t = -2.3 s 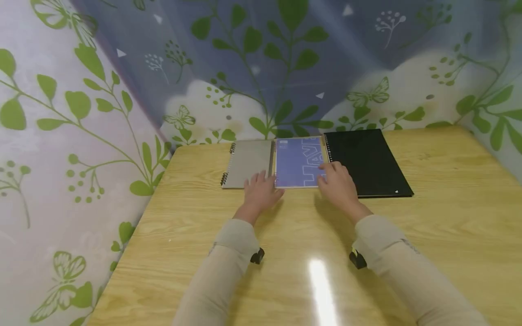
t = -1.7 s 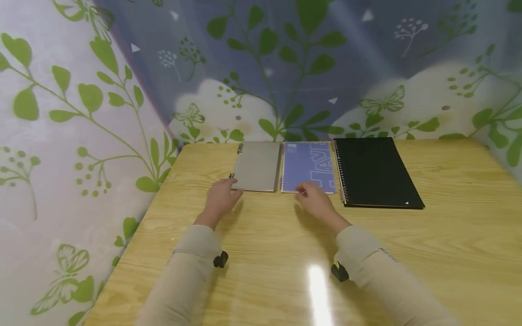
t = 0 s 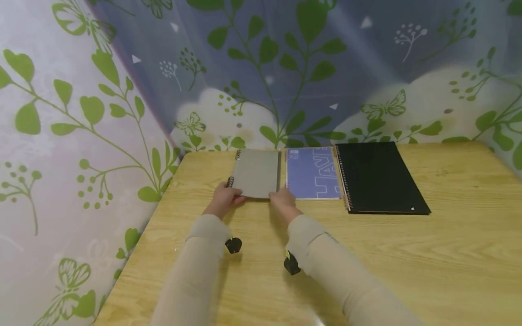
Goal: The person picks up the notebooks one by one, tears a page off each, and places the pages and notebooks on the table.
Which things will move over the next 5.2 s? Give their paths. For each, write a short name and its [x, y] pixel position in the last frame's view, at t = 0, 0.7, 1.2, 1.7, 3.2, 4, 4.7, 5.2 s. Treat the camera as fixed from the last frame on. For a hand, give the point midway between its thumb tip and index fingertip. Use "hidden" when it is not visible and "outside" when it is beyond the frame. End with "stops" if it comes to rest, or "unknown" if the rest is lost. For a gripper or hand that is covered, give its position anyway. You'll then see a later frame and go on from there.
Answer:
gray spiral notebook: [255, 174] [246, 203] [248, 214] [247, 214] [221, 214] stops
left hand: [240, 187] [228, 220] [227, 228] [223, 228] [184, 209] unknown
right hand: [273, 195] [269, 215] [269, 226] [266, 232] [259, 197] [263, 197] stops

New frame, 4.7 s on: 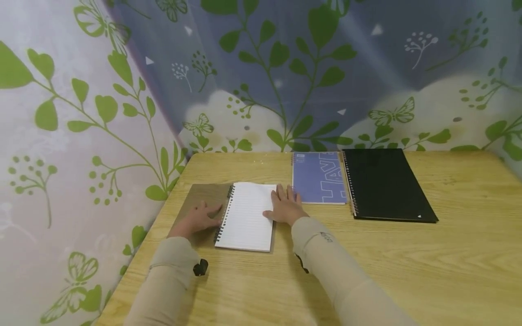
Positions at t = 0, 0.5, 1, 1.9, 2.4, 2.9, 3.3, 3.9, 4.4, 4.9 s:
left hand: [223, 209] [223, 210] [223, 210] [224, 198] [227, 192] stops
right hand: [267, 199] [268, 195] [270, 206] [269, 207] [269, 208] [268, 208] [273, 210] [262, 231] [268, 231] [270, 230]

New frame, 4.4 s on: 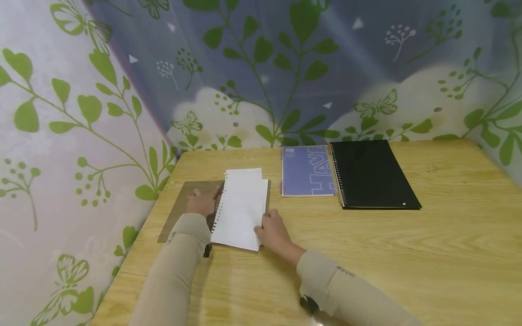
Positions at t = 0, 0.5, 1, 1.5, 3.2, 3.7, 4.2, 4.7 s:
white notebook page: [241, 208] [239, 209] [242, 209] [259, 200] [459, 185] [455, 183] stops
left hand: [217, 189] [219, 189] [218, 190] [211, 194] [171, 231] [172, 232] [173, 230] [174, 226]
right hand: [260, 226] [262, 225] [266, 221] [285, 196] [482, 203] [425, 172] [275, 224] [257, 236]

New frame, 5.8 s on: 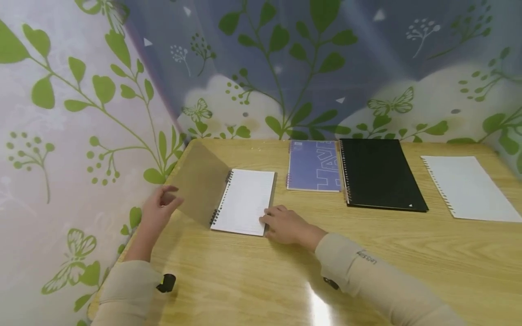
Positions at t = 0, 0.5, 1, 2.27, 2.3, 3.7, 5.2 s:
gray spiral notebook: [226, 197] [245, 199] [248, 197] [243, 197] stops
purple spiral notebook: [313, 165] [313, 165] [313, 165] [313, 165] [315, 165] [308, 178] [302, 198]
left hand: [187, 191] [230, 196] [244, 209] [263, 177] [266, 175] [290, 181] [285, 207]
right hand: [263, 223] [263, 220] [265, 194] [331, 170] [333, 169] [331, 182] [324, 197]

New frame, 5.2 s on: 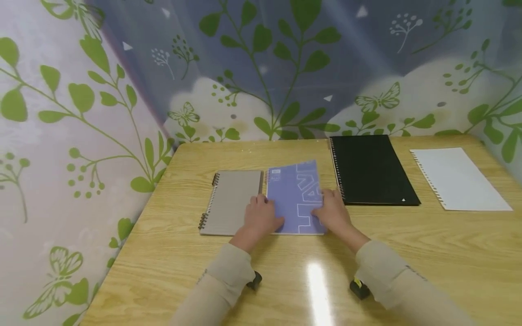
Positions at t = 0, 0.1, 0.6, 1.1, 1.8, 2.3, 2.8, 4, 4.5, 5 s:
purple spiral notebook: [294, 198] [294, 197] [287, 200] [270, 198] [268, 202] stops
left hand: [277, 208] [280, 205] [279, 174] [238, 183] [224, 202] [224, 203] [226, 205] [264, 184] unknown
right hand: [315, 197] [313, 193] [276, 187] [304, 181] [305, 179] [301, 185] [304, 181] [310, 181] [310, 184] [310, 186]

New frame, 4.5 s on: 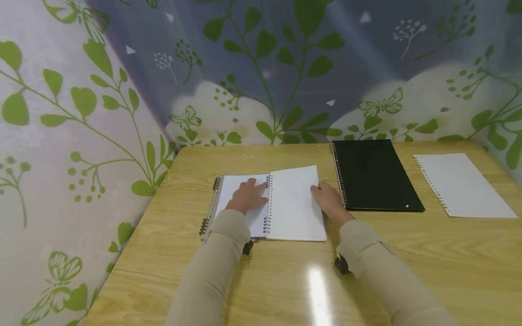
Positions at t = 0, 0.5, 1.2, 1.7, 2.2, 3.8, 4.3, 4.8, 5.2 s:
white notebook page: [296, 204] [296, 205] [296, 206] [297, 204] [297, 205] [381, 176] [433, 197] [482, 217] [521, 233]
right hand: [312, 189] [312, 190] [314, 190] [311, 202] [317, 217] [407, 180] unknown

